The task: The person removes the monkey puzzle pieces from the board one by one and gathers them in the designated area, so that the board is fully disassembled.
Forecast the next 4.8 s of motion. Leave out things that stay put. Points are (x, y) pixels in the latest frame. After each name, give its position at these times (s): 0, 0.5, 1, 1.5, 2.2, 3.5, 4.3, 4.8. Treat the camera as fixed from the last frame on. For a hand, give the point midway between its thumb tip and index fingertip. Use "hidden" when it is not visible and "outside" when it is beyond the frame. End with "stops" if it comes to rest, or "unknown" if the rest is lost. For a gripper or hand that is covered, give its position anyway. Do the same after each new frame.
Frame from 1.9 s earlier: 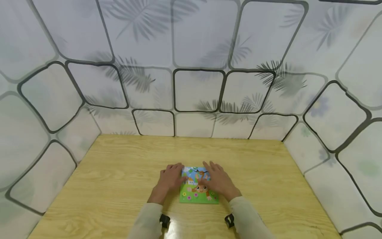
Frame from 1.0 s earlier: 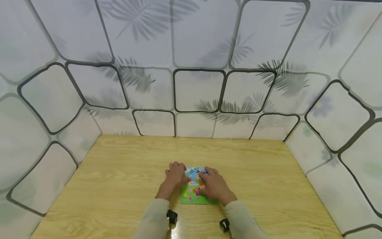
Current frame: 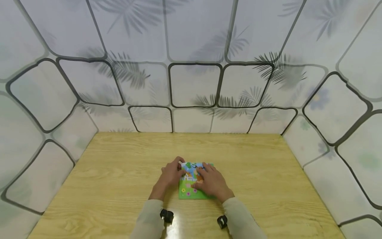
puzzle corner piece with sky and green leaves: (183, 166) (174, 164) (158, 164) (148, 165) hidden (147, 167) stops
puzzle edge piece with monkey body and branch: (196, 167) (196, 167) (196, 167) (196, 167) (196, 167) (196, 167) (195, 167) (181, 163)
left hand: (185, 166) (173, 161) (157, 160) (146, 162) (157, 160) (193, 172) (194, 167) (182, 162)

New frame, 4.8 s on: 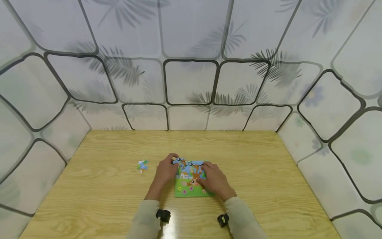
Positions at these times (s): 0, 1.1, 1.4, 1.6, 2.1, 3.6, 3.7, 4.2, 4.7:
puzzle edge piece with monkey body and branch: (177, 161) (157, 165) stops
puzzle corner piece with dark curved branch: (201, 163) (201, 163) (201, 163) (201, 163) (201, 163) (201, 163) (201, 163) (202, 165) (188, 160)
left hand: (178, 160) (155, 164) (155, 163) (161, 163) (189, 169) (200, 173) (201, 172) (201, 166) (188, 159)

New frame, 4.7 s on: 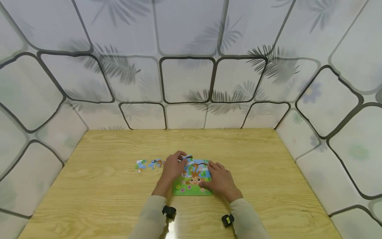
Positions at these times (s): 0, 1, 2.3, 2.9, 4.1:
puzzle corner piece with dark curved branch: (187, 158) (171, 161) stops
left hand: (187, 157) (170, 157) (180, 175) (180, 175) (178, 177)

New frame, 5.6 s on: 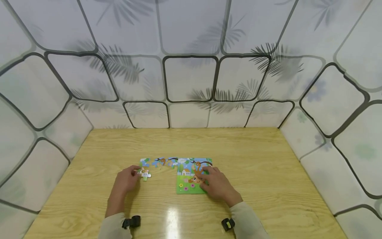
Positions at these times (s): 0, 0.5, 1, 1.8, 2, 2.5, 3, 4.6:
puzzle center piece with monkey face: (193, 176) (193, 176) (193, 176) (193, 176) (193, 176) (193, 176) (197, 175) (160, 176)
left hand: (140, 171) (139, 169) (166, 166) (195, 172) (196, 172) (197, 172) (198, 172) (162, 168)

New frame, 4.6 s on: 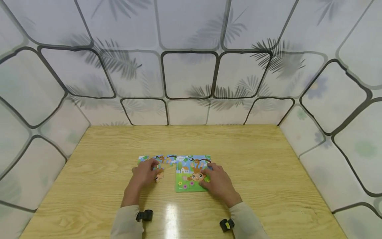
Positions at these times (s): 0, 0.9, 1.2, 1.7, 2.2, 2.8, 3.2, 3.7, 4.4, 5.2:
puzzle edge piece with monkey eye and tree: hidden (205, 173) (205, 173) (205, 173) (205, 173) (205, 171) (197, 167) (177, 166) (170, 171) hidden
left hand: (161, 166) (172, 168) (185, 172) (200, 173) (204, 172) (204, 170) (200, 164) (179, 162) (169, 168) (178, 170)
right hand: (201, 177) (201, 177) (204, 174) (208, 174) stops

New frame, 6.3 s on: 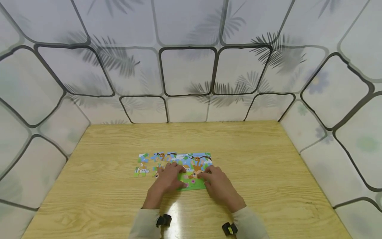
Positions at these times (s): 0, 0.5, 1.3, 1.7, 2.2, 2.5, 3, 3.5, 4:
green puzzle corner piece with flowers: (184, 181) (184, 180) (168, 176) (152, 179) (142, 185) (139, 186) (137, 187) stops
left hand: (187, 178) (187, 178) (168, 170) (153, 173) (142, 179) (139, 181) (136, 182) (166, 181) (194, 182)

